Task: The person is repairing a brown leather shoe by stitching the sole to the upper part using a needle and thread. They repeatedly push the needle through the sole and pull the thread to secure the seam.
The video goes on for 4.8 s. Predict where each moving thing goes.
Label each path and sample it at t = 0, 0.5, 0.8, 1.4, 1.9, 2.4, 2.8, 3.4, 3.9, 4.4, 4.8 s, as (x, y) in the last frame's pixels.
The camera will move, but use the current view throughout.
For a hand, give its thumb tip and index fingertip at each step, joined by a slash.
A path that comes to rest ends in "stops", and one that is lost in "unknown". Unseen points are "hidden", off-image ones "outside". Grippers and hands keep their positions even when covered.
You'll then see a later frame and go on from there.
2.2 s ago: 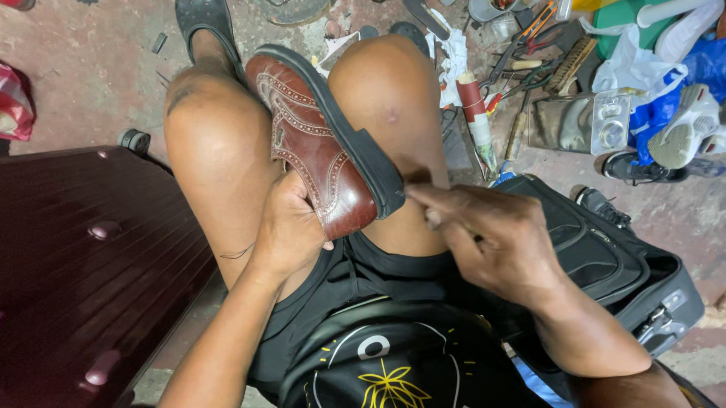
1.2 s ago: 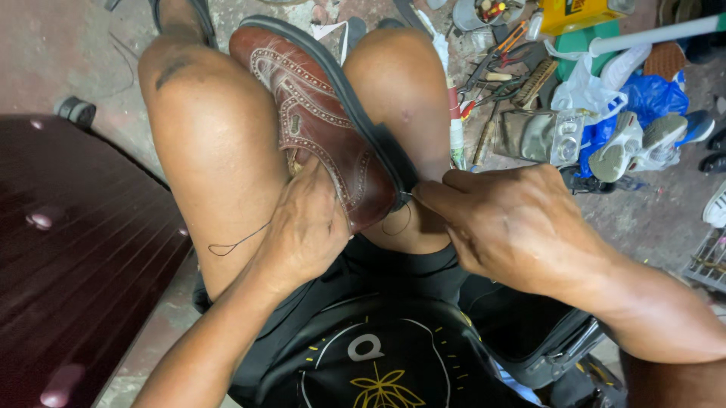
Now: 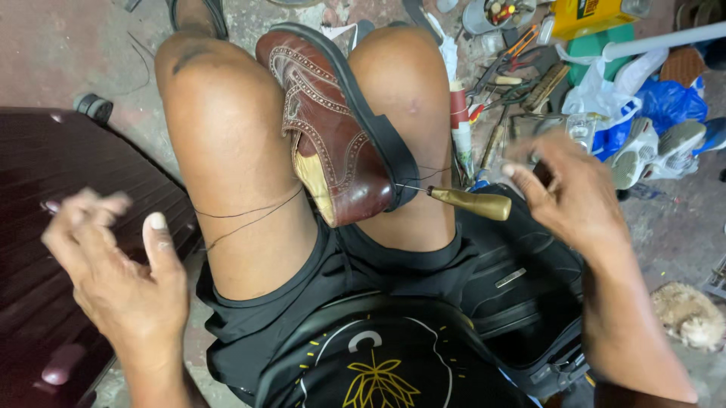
brown leather brogue shoe: (332, 125) (332, 125) (332, 125) (328, 126) (331, 124) (322, 139) (315, 110) (336, 117) (341, 116) (350, 109) (343, 99)
brass-handled stitching awl: (463, 201) (463, 201) (463, 201) (463, 201) (435, 197) (417, 205) (411, 201) (408, 198) (432, 192) (474, 217) (441, 226)
black stitching thread: (252, 212) (279, 207) (276, 234) hidden hidden (470, 179) (465, 178) (456, 177) (418, 190) (417, 197) (428, 192)
left hand: (162, 221)/(147, 215) (283, 232)/(270, 227) (242, 202)/(265, 214) (306, 191)/(320, 155) (312, 192)/(328, 156) (314, 201)/(323, 189) (320, 204)/(317, 214) (342, 200)/(337, 199) (351, 192)/(348, 186) (374, 225)/(368, 205) (410, 215)/(418, 198)
right hand: (512, 175)/(516, 161) (477, 164)/(471, 159) (501, 203)/(509, 205) (642, 173)/(661, 133) (433, 204)/(427, 179) (417, 220)/(418, 203) (420, 220)/(419, 201) (422, 217)/(420, 201) (414, 202)/(453, 198) (446, 208)/(474, 210) (415, 233)/(441, 214)

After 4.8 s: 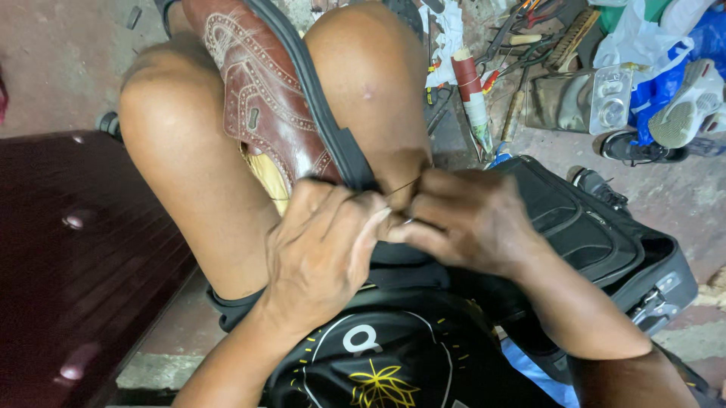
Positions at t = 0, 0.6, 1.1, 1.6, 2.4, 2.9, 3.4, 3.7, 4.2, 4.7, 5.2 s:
brown leather brogue shoe: (278, 100) (274, 98) (270, 98) (273, 103) (280, 111) (285, 116) (289, 116) (290, 115) (290, 123) (281, 101) (272, 99)
brass-handled stitching awl: (422, 223) (434, 221) (623, 88) (448, 192) (389, 207) (395, 203) (439, 236) (406, 202) (450, 201) (361, 210) (380, 155)
black stitching thread: (399, 188) (379, 225) (400, 199) (389, 191) (287, 198) (239, 218) (184, 208) (196, 210) (392, 205) (414, 168) (198, 205)
left hand: (376, 218)/(377, 199) (381, 238)/(368, 171) (386, 245)/(357, 171) (377, 241)/(319, 152) (262, 211)/(230, 241) (177, 223)/(171, 220) (309, 206)/(304, 187) (309, 196)/(301, 199) (311, 218)/(315, 191) (326, 217)/(329, 202) (305, 206)/(301, 196)
right hand: (395, 232)/(423, 209) (394, 231)/(400, 216) (588, 86)/(595, 83) (474, 179)/(466, 148) (338, 221)/(354, 174) (349, 217)/(363, 171) (404, 255)/(395, 174) (365, 228)/(389, 162) (415, 206)/(422, 214) (330, 201)/(349, 203) (338, 144)/(362, 165)

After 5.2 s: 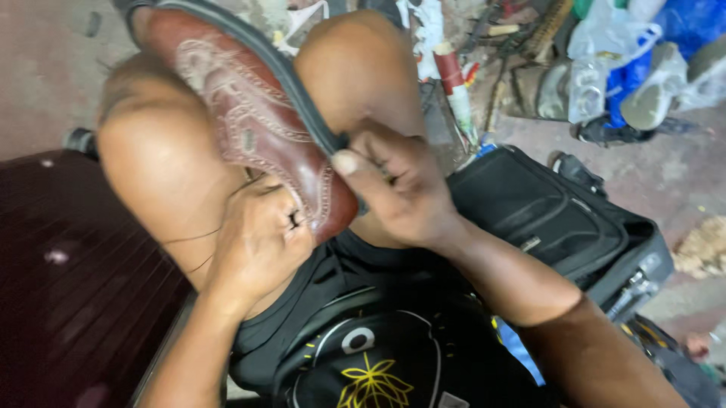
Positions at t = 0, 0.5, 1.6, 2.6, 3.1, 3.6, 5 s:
brown leather brogue shoe: (263, 119) (289, 139) (271, 140) (276, 130) (272, 132) (274, 129) (287, 143)
brass-handled stitching awl: (383, 172) hidden (391, 211) (409, 200) (417, 196) (414, 194) hidden
black stitching thread: (193, 237) (194, 248) (184, 256) (198, 263) (204, 266) (192, 267) hidden
left hand: (305, 225)/(300, 216) (307, 221)/(306, 198) (320, 251)/(324, 204) (321, 246)/(309, 209) (157, 286)/(132, 286) (202, 296)/(223, 296) (313, 217)/(309, 221)
right hand: (339, 164)/(364, 182) (483, 151)/(438, 156) (419, 223)/(391, 202) (375, 205)/(383, 201) (390, 204)/(389, 196) (389, 202)/(394, 196) (390, 222)/(395, 215)

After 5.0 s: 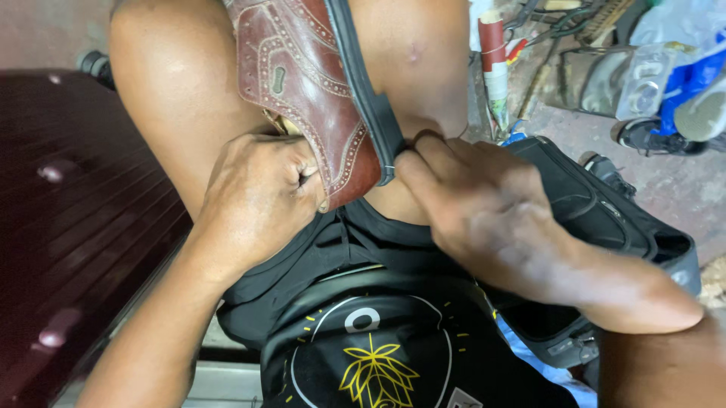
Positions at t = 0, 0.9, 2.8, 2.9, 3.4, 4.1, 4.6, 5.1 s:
brown leather brogue shoe: (312, 79) (314, 74) (315, 59) (315, 59) (314, 72) (314, 72) (316, 65) (315, 63)
brass-handled stitching awl: hidden (502, 184) hidden hidden (487, 195) (425, 179) (448, 180) (440, 154)
black stitching thread: hidden (425, 159) (439, 158) (434, 161) (422, 170) (234, 184) (184, 179) (200, 179)
left hand: (328, 169)/(324, 173) (300, 194)/(292, 171) (430, 237)/(396, 106) (431, 235)/(393, 104) (296, 177)/(298, 151) (135, 174)/(126, 188) (328, 175)/(339, 146) (324, 160)/(297, 175)
right hand: (410, 187)/(418, 180) (461, 168)/(500, 178) (700, 84)/(723, 33) (585, 134)/(598, 88) (444, 211)/(453, 138) (362, 196)/(390, 139) (392, 211)/(418, 112) (389, 199)/(427, 118)

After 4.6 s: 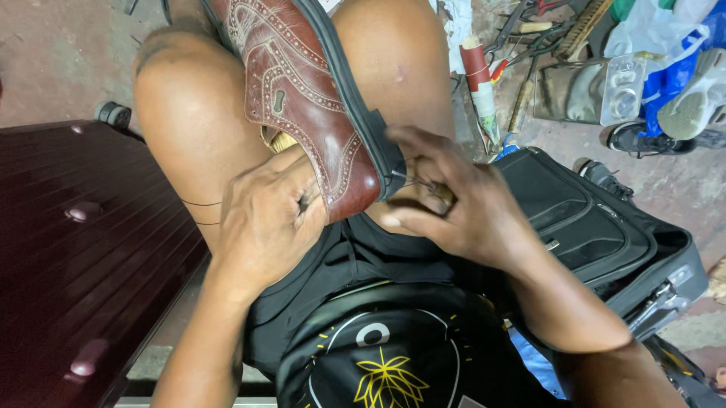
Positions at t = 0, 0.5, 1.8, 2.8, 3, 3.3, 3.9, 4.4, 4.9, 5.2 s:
brown leather brogue shoe: (312, 100) (311, 98) (294, 94) (312, 103) (312, 103) (311, 109) (303, 107) (325, 111) (336, 96) (303, 105)
brass-handled stitching awl: (437, 190) (428, 168) hidden (400, 198) (396, 199) (389, 198) (416, 192) (438, 188) (445, 177) (441, 181)
black stitching thread: (202, 205) (214, 206) hidden (238, 195) (238, 195) (238, 195) (238, 195) (242, 220) (255, 219) (203, 232)
left hand: (329, 194)/(337, 168) (324, 181)/(301, 196) (314, 189)/(312, 185) (360, 209)/(338, 184) (360, 209)/(335, 185) (360, 212)/(338, 198) (349, 200)/(336, 187) (186, 245)/(167, 239) (250, 248)/(267, 247) (322, 199)/(325, 185)
right hand: (389, 223)/(404, 132) (386, 213)/(414, 138) (374, 115)/(382, 135) (417, 209)/(397, 189) (419, 211)/(397, 189) (417, 216)/(395, 191) (379, 196)/(383, 191) (410, 190)/(414, 182) (416, 180)/(424, 181) (418, 184)/(411, 179)

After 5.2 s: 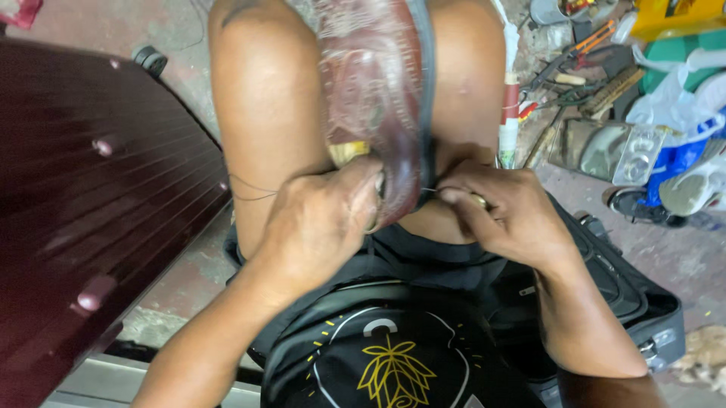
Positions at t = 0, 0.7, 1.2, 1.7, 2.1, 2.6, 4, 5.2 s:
brown leather brogue shoe: (374, 96) (348, 149) (350, 151) (390, 94) (395, 90) (385, 68) (394, 77) (380, 113)
brass-handled stitching awl: (476, 198) hidden hidden (517, 188) (479, 205) (433, 226) hidden (442, 218)
black stitching thread: (254, 193) (497, 171) (497, 174) (471, 195) (484, 210) hidden (495, 202) (284, 202)
left hand: (372, 188)/(376, 176) (356, 194)/(356, 191) (352, 186)/(351, 181) (367, 193)/(360, 179) (467, 226)/(473, 205) (385, 215)/(389, 170) (447, 257)/(440, 159) (191, 180)/(168, 220)
right hand: (453, 197)/(447, 190) (437, 224)/(441, 209) (441, 216)/(444, 207) (499, 195)/(527, 204) (487, 215)/(516, 225) (439, 233)/(440, 216) (676, 161)/(700, 135) (383, 230)/(428, 176)

